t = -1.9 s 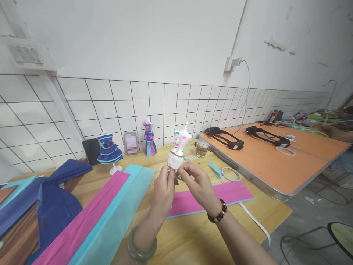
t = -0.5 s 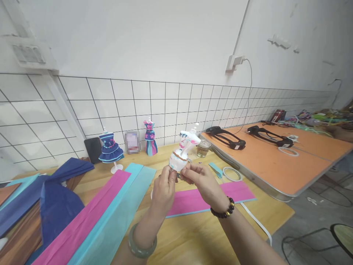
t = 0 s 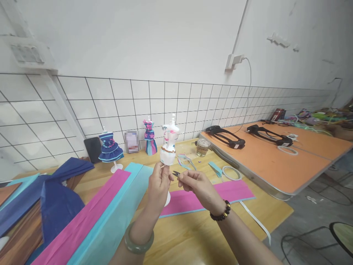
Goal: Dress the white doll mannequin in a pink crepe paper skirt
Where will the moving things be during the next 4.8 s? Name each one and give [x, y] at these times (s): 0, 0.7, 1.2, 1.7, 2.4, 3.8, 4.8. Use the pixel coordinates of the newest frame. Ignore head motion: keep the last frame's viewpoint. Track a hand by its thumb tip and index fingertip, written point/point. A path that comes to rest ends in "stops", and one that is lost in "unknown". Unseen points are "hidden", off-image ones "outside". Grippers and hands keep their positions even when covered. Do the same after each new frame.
white doll mannequin: [168, 157] [177, 159] [177, 159] [177, 159] [176, 159] [177, 160] [170, 157]
left hand: [169, 167]/[172, 168] [173, 171]/[175, 174] [172, 172]/[174, 173] [172, 172]/[173, 169] [171, 171]/[173, 172] [173, 172]/[175, 176] [170, 164]/[174, 166]
right hand: [179, 175]/[181, 185] [181, 170]/[180, 179] [179, 170]/[182, 179] [179, 170]/[179, 176] [179, 169]/[177, 176] [182, 169]/[185, 178] [182, 169]/[181, 164]

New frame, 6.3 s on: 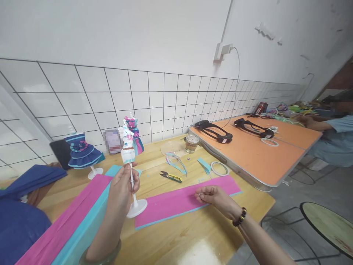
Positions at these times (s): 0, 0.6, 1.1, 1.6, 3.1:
white doll mannequin: [128, 156] [130, 156] [133, 157] [134, 158] [101, 203]
left hand: [132, 164]/[137, 165] [134, 164]/[138, 164] [137, 165]/[139, 166] [136, 165]/[139, 166] [108, 217]/[111, 211]
right hand: [199, 196]/[196, 194] [195, 173]/[197, 179] [188, 162]/[187, 160] [185, 159]/[185, 158] [202, 252]/[196, 249]

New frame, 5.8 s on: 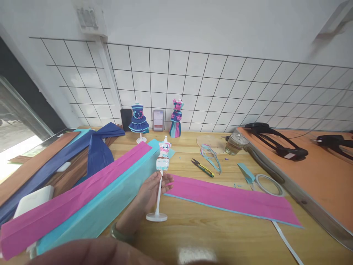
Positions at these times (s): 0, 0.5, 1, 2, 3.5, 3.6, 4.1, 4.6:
white doll mannequin: [163, 163] [161, 165] [153, 157] [183, 141] stops
pink crepe paper strip with blue edge: [228, 199] [228, 199] [228, 199] [228, 199] [230, 201] [230, 201] [228, 207] [188, 198]
roll of white double-sided tape: [269, 185] [269, 185] [269, 185] [269, 183] [291, 177] [295, 178] [286, 171] [284, 167]
small light blue crepe paper scrap: [247, 173] [247, 173] [247, 173] [247, 173] [268, 177] [270, 176] [265, 178] [264, 173]
left hand: [163, 173]/[165, 176] [163, 174]/[165, 176] [156, 168]/[159, 165] [187, 150]/[186, 146] [201, 200]/[201, 200] [199, 198]/[199, 201] [179, 192]/[181, 191] [140, 175]/[146, 174]

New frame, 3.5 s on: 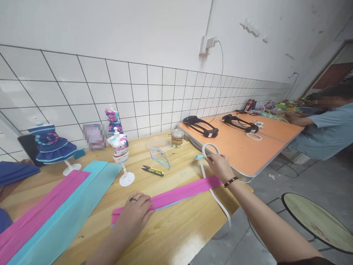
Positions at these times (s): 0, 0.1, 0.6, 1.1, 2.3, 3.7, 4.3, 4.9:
pink crepe paper strip with blue edge: [174, 195] [174, 195] [174, 200] [142, 213] [125, 212] stops
roll of white double-sided tape: [211, 152] [212, 152] [206, 149] [204, 147] [169, 169] [168, 172] [169, 173] [174, 168]
small light blue crepe paper scrap: [200, 158] [201, 157] [197, 160] [196, 156] [162, 179] [156, 179] [154, 182] [158, 176]
left hand: [152, 208]/[153, 208] [150, 207]/[152, 210] [127, 214]/[132, 210] [66, 223]/[81, 216] [161, 183]/[160, 190] [154, 178]/[154, 182] [151, 177]/[150, 182] [155, 174]/[154, 181]
right hand: [207, 157]/[207, 160] [209, 157]/[208, 159] [204, 157]/[203, 158] [202, 154]/[202, 156] [173, 183]/[170, 183] [171, 185]/[169, 186] [171, 186]/[169, 188] [178, 182]/[174, 183]

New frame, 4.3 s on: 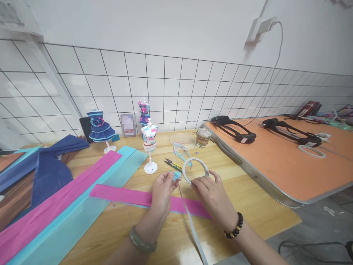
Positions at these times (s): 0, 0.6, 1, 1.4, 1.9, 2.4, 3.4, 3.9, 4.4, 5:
roll of white double-sided tape: [195, 172] [202, 168] [198, 167] [197, 168] [179, 156] [170, 145] [171, 149] stops
small light blue crepe paper scrap: [176, 176] [180, 172] [165, 183] stops
left hand: [175, 171]/[173, 175] [178, 169]/[177, 176] [183, 187]/[185, 186] [177, 185]/[181, 190] [155, 165]/[156, 170] [147, 156]/[149, 157] [148, 155]/[149, 156] [149, 154]/[150, 155] [150, 152]/[149, 155] [151, 150]/[147, 153]
right hand: [195, 184]/[192, 186] [203, 183]/[199, 182] [199, 182]/[195, 181] [196, 182]/[193, 182] [173, 164]/[175, 164] [163, 151]/[164, 153] [163, 151]/[163, 152] [162, 150]/[164, 152] [164, 149]/[165, 151] [166, 148]/[167, 151]

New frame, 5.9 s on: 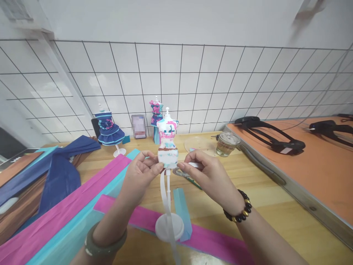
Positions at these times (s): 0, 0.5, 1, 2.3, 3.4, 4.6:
white doll mannequin: [168, 158] [169, 162] [169, 161] [180, 171] [184, 158] [173, 153]
roll of white double-sided tape: [188, 169] [187, 177] [191, 178] [189, 193] [192, 180] [185, 177]
left hand: [162, 163]/[155, 158] [164, 166]/[159, 157] [165, 165]/[156, 157] [173, 175]/[168, 162] [178, 179]/[172, 189] [168, 165]/[168, 162]
right hand: [182, 164]/[187, 169] [182, 166]/[185, 173] [184, 168]/[189, 176] [180, 183]/[174, 178] [182, 164]/[184, 167] [182, 164]/[179, 160]

